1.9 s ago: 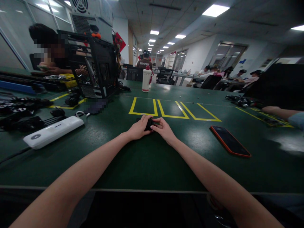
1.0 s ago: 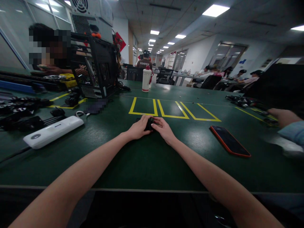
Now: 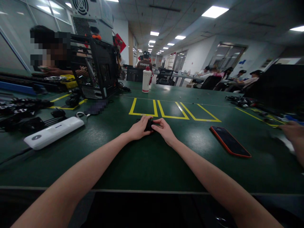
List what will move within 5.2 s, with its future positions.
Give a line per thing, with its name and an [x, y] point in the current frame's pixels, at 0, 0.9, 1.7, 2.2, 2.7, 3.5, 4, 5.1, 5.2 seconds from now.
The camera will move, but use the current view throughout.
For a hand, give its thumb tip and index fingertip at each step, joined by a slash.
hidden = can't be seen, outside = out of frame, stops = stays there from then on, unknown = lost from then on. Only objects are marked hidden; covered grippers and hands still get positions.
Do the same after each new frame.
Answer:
black computer mouse: [149, 125] [153, 125] hidden hidden [99, 119] [155, 126] stops
right hand: [153, 127]/[154, 122] [156, 132]/[157, 123] [183, 186]/[176, 168] [209, 159]/[204, 154] [168, 133]/[164, 131] [159, 130]/[158, 122] stops

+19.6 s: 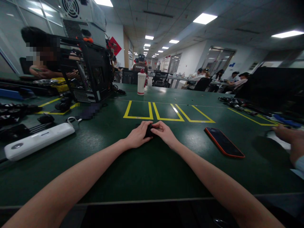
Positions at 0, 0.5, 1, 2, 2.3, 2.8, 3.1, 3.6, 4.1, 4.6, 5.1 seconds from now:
right hand: [153, 130]/[153, 127] [152, 132]/[153, 128] [152, 137]/[153, 127] [153, 130]/[152, 125] [152, 134]/[153, 127] [153, 136]/[153, 127] [153, 130]/[153, 127] [153, 131]/[153, 128] [152, 135]/[153, 128] [153, 131]/[152, 126] [153, 130]/[152, 126]

